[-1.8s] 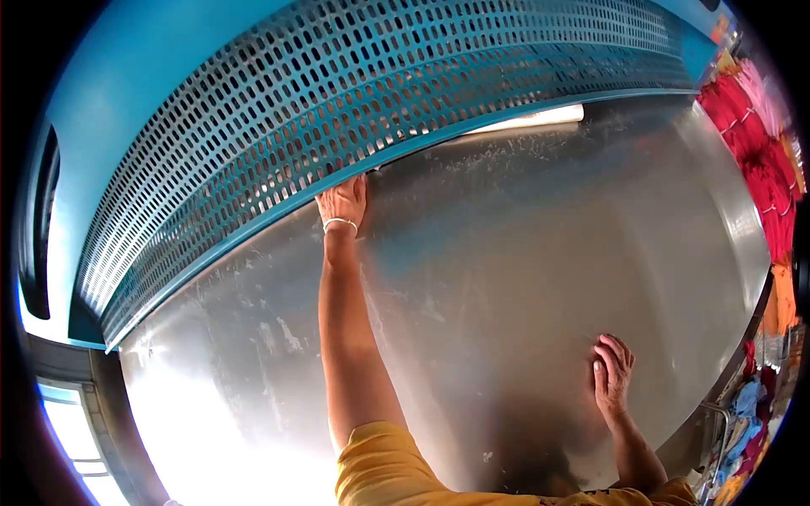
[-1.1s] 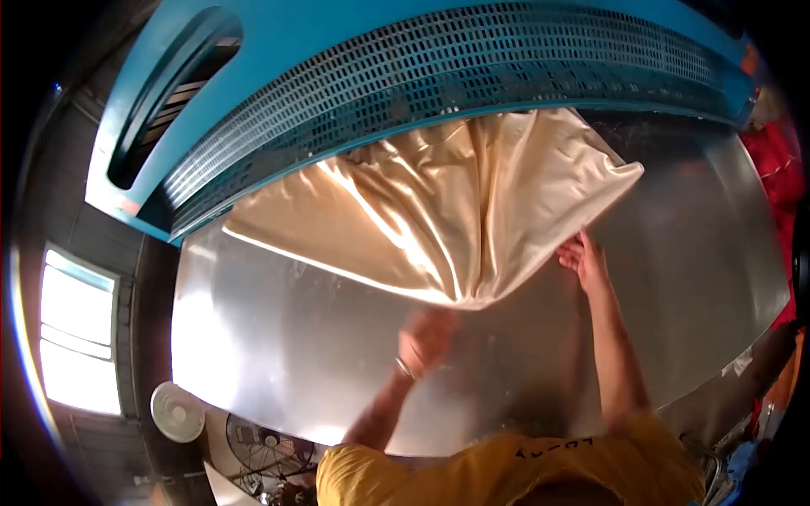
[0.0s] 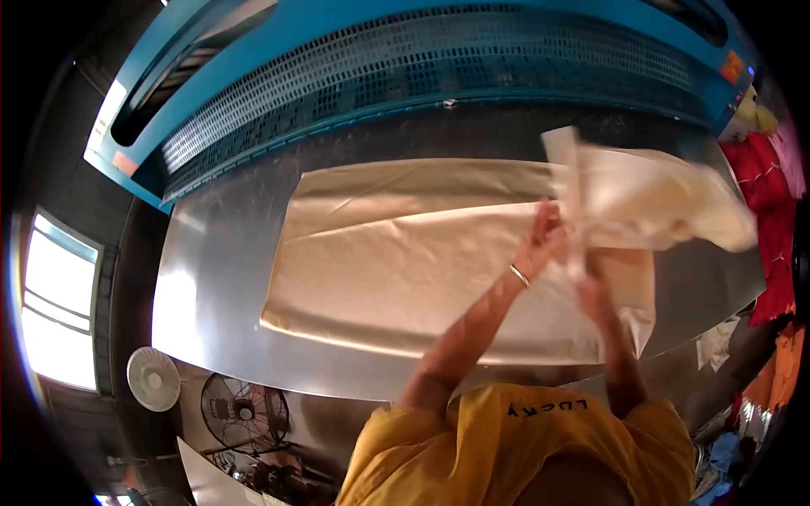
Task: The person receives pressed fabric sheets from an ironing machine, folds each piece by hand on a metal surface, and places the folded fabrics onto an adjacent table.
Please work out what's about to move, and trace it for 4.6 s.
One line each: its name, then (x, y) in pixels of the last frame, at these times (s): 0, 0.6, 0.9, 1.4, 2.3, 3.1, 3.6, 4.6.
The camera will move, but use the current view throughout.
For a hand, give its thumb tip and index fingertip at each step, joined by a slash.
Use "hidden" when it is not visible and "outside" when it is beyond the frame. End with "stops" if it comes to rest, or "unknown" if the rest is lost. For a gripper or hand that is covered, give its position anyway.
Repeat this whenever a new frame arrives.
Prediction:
gold satin sheet: (487, 259) (419, 263) (420, 252) (387, 266) (221, 288) stops
peach satin sheet: hidden (344, 84) (344, 84) (344, 84) (344, 84) (441, 183) (510, 245) (490, 292)
left hand: (555, 239)/(548, 220) (288, 290)/(289, 285) (469, 348)/(452, 315) (355, 331)/(352, 332) (261, 246)/(255, 235) (347, 311)/(350, 303) (468, 341)/(477, 332) (326, 278)/(330, 277)
right hand: (579, 283)/(582, 260) (577, 317)/(584, 312) (487, 255)/(483, 242) (446, 247)/(447, 250) (358, 239)/(356, 229) (571, 224)/(560, 232) (715, 307)/(720, 299) (634, 354)/(647, 350)

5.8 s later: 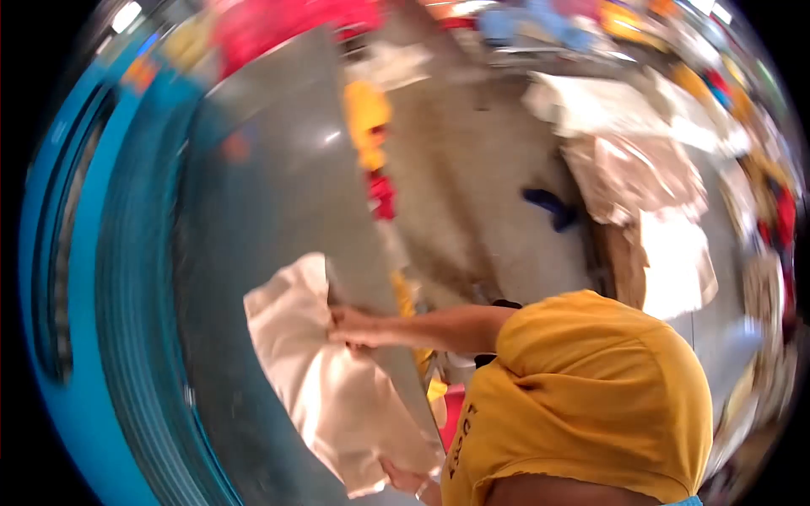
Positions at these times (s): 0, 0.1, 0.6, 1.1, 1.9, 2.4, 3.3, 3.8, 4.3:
peach satin sheet: (335, 379) (370, 346) (637, 140) (637, 180) stops
peach satin sheet: hidden hidden hidden (275, 211) (199, 438) (260, 446) (276, 369) (294, 442) (292, 394)
left hand: (383, 457)/(385, 449) (385, 438)/(386, 428) (591, 191)/(583, 178) (568, 198)/(560, 189) (231, 437)/(224, 435) (376, 391)/(368, 383) (249, 346)/(241, 346) outside (331, 401)/(309, 403)
right hand: (332, 336)/(330, 331) (388, 300)/(385, 297) (707, 147)/(702, 144) (649, 187)/(647, 183) (291, 354)/(281, 354) (257, 291)/(264, 297) (297, 278)/(293, 280) (334, 275)/(319, 267) (325, 251)/(320, 248)

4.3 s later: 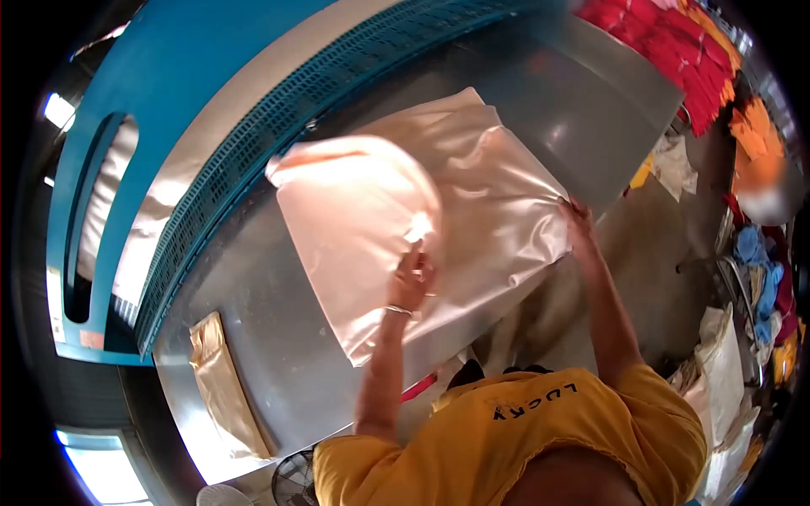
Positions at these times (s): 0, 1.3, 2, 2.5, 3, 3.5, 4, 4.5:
peach satin sheet: (411, 228) (428, 198) (709, 440) (684, 422) stops
peach satin sheet: (234, 101) hidden hidden hidden hidden hidden (264, 178) (327, 233)
left hand: (424, 268)/(411, 248) (396, 349)/(393, 337) (688, 422)/(689, 412) (645, 389)/(645, 382) (372, 284)/(370, 273) (267, 197)/(262, 188) (332, 234)/(329, 224) (312, 351)/(310, 341)
right hand: (559, 203)/(555, 197) (626, 316)/(610, 313) (700, 505)/(703, 500) (655, 452)/(663, 450) (496, 280)/(495, 267) (404, 219)/(401, 211) (408, 218)/(406, 211) (542, 172)/(539, 164)

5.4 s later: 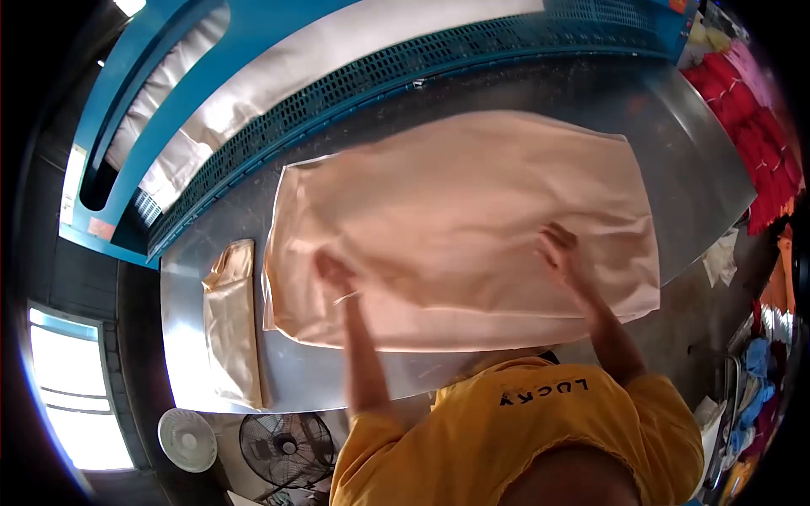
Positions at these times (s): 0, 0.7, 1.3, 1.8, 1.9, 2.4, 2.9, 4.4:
peach satin sheet: (462, 234) (502, 239) (486, 253) (481, 303) (519, 335) (675, 478) (644, 491) (644, 491)
peach satin sheet: (316, 63) hidden hidden hidden hidden hidden hidden (393, 144)
left hand: (332, 256)/(325, 249) (521, 291)/(526, 272) (473, 359)/(471, 350) (427, 365)/(424, 357) (473, 380)/(470, 367) (659, 490)/(663, 481) (608, 444)/(624, 429) (428, 292)/(438, 281)
right hand: (542, 256)/(543, 238) (627, 281)/(625, 273) (563, 287)/(557, 274) (542, 337)/(540, 332) (573, 382)/(569, 376) unknown

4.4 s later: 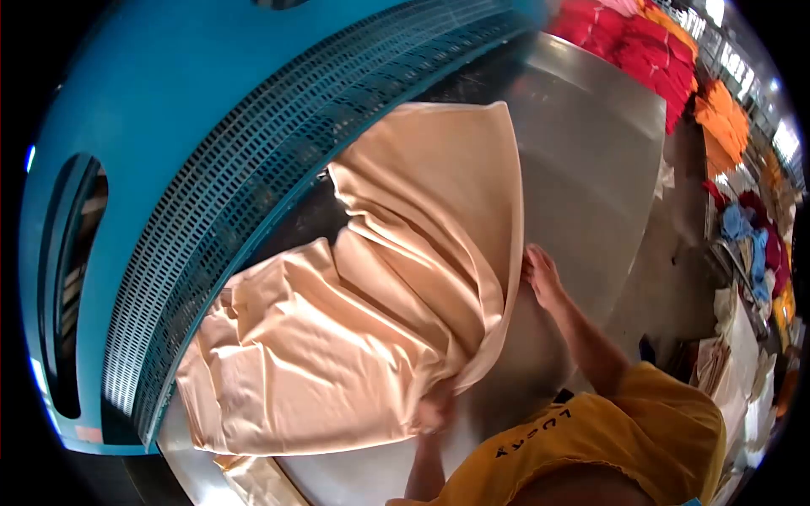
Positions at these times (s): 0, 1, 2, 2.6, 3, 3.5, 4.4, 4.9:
peach satin sheet: (367, 304) (469, 294) (525, 316) (486, 361) (512, 382) (730, 390) (719, 387) (719, 387)
left hand: (448, 389)/(452, 376) (426, 287)/(424, 282) (581, 396)/(568, 359) (479, 466)/(465, 458) (459, 464)/(438, 454) (692, 407)/(700, 389) (563, 362)/(561, 353) (288, 283)/(283, 275)
right hand: (529, 250)/(519, 249) (517, 332)/(503, 309) (631, 299)/(624, 285) (576, 321)/(563, 317) (573, 366)/(567, 362) (759, 417)/(756, 412) (637, 359)/(633, 352) (456, 318)/(450, 303)

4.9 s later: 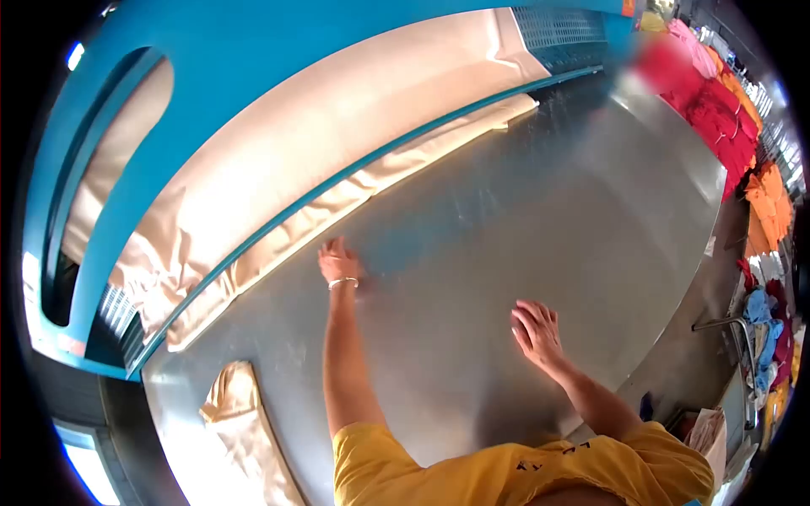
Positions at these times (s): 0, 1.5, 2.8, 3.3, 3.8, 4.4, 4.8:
gold satin sheet: (251, 436) (251, 436) (251, 436) (251, 436) (251, 436) (383, 479) (672, 499)
gold satin sheet: (335, 202) (504, 303) (448, 366) (349, 448) (266, 462) (375, 426) (660, 449)
left hand: (345, 250)/(342, 239) (516, 323)/(503, 308) (455, 458)/(436, 455) outside outside (411, 489)/(414, 472) outside/(609, 505)
right hand: (519, 328)/(519, 312) (562, 366)/(560, 344) (554, 326)/(542, 328) (284, 426)/(279, 412) (262, 433)/(272, 432) (434, 475)/(431, 458) unknown

